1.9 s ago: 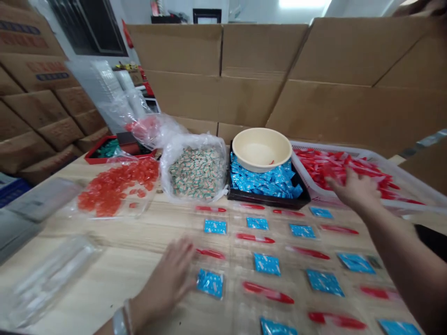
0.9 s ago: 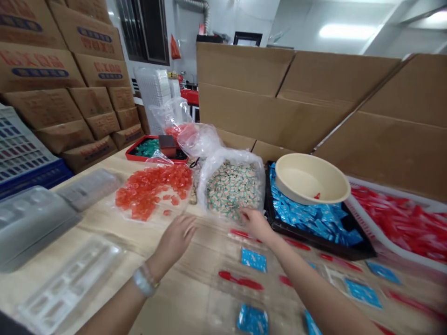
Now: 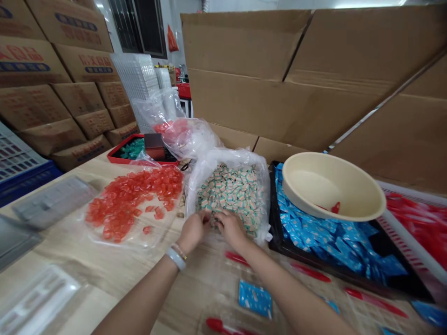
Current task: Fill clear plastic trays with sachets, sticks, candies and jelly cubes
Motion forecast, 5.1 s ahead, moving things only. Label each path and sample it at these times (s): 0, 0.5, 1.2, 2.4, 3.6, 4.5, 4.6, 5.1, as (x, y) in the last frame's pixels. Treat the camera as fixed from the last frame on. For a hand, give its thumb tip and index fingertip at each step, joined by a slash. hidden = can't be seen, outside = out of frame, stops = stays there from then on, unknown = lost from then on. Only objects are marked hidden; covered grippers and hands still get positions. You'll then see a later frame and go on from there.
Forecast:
left hand: (209, 222)/(211, 220) (209, 228)/(214, 224) (210, 227)/(218, 224) (209, 228)/(216, 223) (207, 228)/(215, 226) (208, 230)/(215, 229) (206, 230)/(214, 229) (215, 233)/(225, 230)
right hand: (218, 223)/(213, 220) (218, 229)/(217, 230) (218, 225)/(213, 224) (217, 227)/(214, 229) (214, 228)/(210, 231) (230, 212)/(228, 211) (231, 216)/(228, 216) (227, 227)/(221, 224)

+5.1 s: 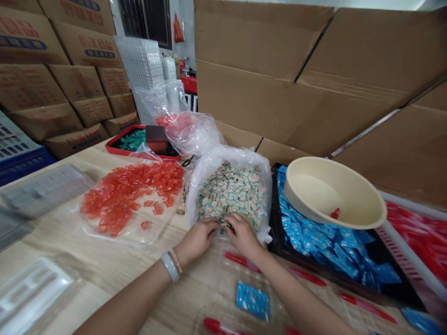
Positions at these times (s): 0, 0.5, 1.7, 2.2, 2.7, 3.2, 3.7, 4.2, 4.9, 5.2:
left hand: (216, 232)/(227, 230) (208, 223)/(215, 218) unknown
right hand: (228, 227)/(222, 223) (231, 225)/(225, 224) (230, 230)/(224, 229) (229, 231)/(225, 228) (229, 235)/(226, 231) (231, 235)/(226, 230) (230, 234)/(225, 231) (235, 228)/(229, 228) (230, 219)/(226, 218) (223, 227)/(216, 224)

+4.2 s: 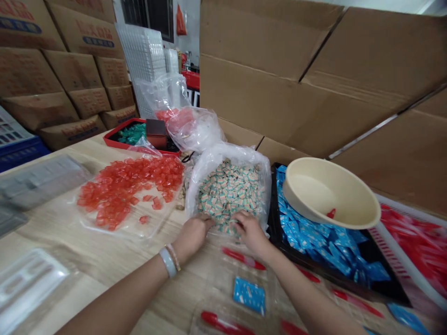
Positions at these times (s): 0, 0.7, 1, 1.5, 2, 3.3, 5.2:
small stack of green-and-white wrapped candies: hidden hidden (211, 216) (211, 215) (215, 224) (207, 221) (210, 230)
left hand: (211, 226)/(217, 228) (210, 221)/(218, 218) (211, 217)/(214, 214) (213, 215)/(215, 214) (219, 224)/(221, 222) (211, 218)/(211, 217) (209, 232)/(213, 231)
right hand: (234, 225)/(228, 225) (229, 216)/(225, 215) (221, 224)/(215, 220) (218, 226)/(211, 219) (241, 224)/(236, 219) (218, 232)/(210, 225) (216, 239)/(209, 241)

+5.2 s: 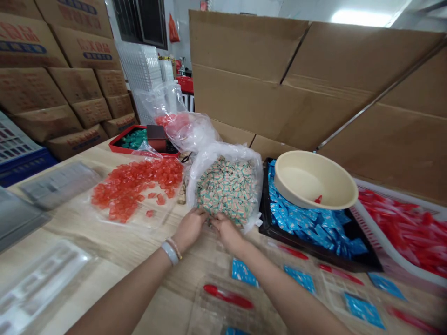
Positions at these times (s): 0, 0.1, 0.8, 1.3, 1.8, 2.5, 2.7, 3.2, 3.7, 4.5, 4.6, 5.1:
small stack of green-and-white wrapped candies: hidden hidden (224, 216) (245, 212) (244, 252) (221, 265) (222, 266) (223, 267) (218, 265) stops
small stack of green-and-white wrapped candies: (208, 219) (208, 220) (209, 209) (212, 215) (199, 276) (214, 256) (214, 254) (218, 259) (212, 312) outside outside outside
left hand: (208, 220)/(211, 219) (208, 220)/(212, 220) (215, 210)/(216, 206) (217, 218)/(216, 214) (207, 281)/(204, 271) (219, 261)/(217, 259) (217, 259)/(216, 256) (223, 262)/(223, 263) (209, 333)/(221, 308) outside outside outside
right hand: (214, 226)/(209, 229) (215, 226)/(209, 229) (226, 223)/(219, 221) (245, 219)/(241, 216) (244, 264)/(240, 261) (225, 266)/(219, 265) (223, 268)/(221, 270) (226, 272)/(222, 277) (214, 331)/(212, 328) outside outside outside

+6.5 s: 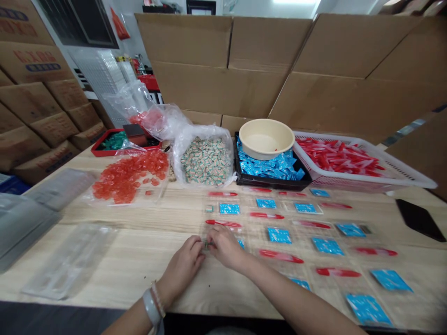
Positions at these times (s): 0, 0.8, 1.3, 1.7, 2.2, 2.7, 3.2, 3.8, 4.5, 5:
left hand: (202, 255)/(208, 250) (202, 246)/(206, 250) (201, 247)/(208, 247) (202, 242)/(207, 243) (193, 171)/(194, 177) (198, 178)/(200, 178) (203, 179)/(201, 181) (200, 177)/(203, 176) stops
right hand: (213, 244)/(209, 244) (217, 238)/(214, 246) (214, 236)/(211, 237) (222, 206)/(222, 210) (218, 162)/(215, 161) (209, 174)/(207, 176) (209, 176)/(207, 177) (210, 176)/(207, 175) (205, 177)/(205, 180) (206, 178)/(205, 180)

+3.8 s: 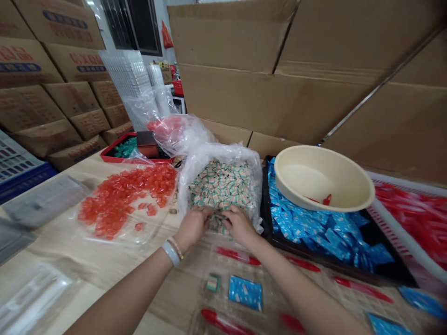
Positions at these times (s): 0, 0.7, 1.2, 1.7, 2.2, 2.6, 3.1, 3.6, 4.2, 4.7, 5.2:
handful of green-and-white wrapped candies: hidden (212, 222) (212, 221) (213, 220) (202, 218) (202, 217) (203, 218) (206, 219) (208, 219) (206, 219) (199, 215)
left hand: (210, 222)/(214, 220) (210, 226)/(217, 219) (211, 225)/(217, 217) (213, 225)/(219, 223) (205, 222)/(208, 219) (204, 222)/(207, 221) (201, 221)/(206, 218) (203, 226)/(208, 225) (204, 226)/(207, 229) (204, 225)/(207, 228) (195, 222)/(203, 222)
right hand: (224, 221)/(220, 218) (217, 222)/(215, 225) (218, 224)/(216, 226) (217, 223)/(214, 226) (218, 208)/(211, 205) (218, 210)/(214, 210) (213, 217)/(208, 219) (214, 219)/(208, 217) (215, 223)/(210, 222) (213, 224)/(209, 224) (207, 217)/(203, 221)

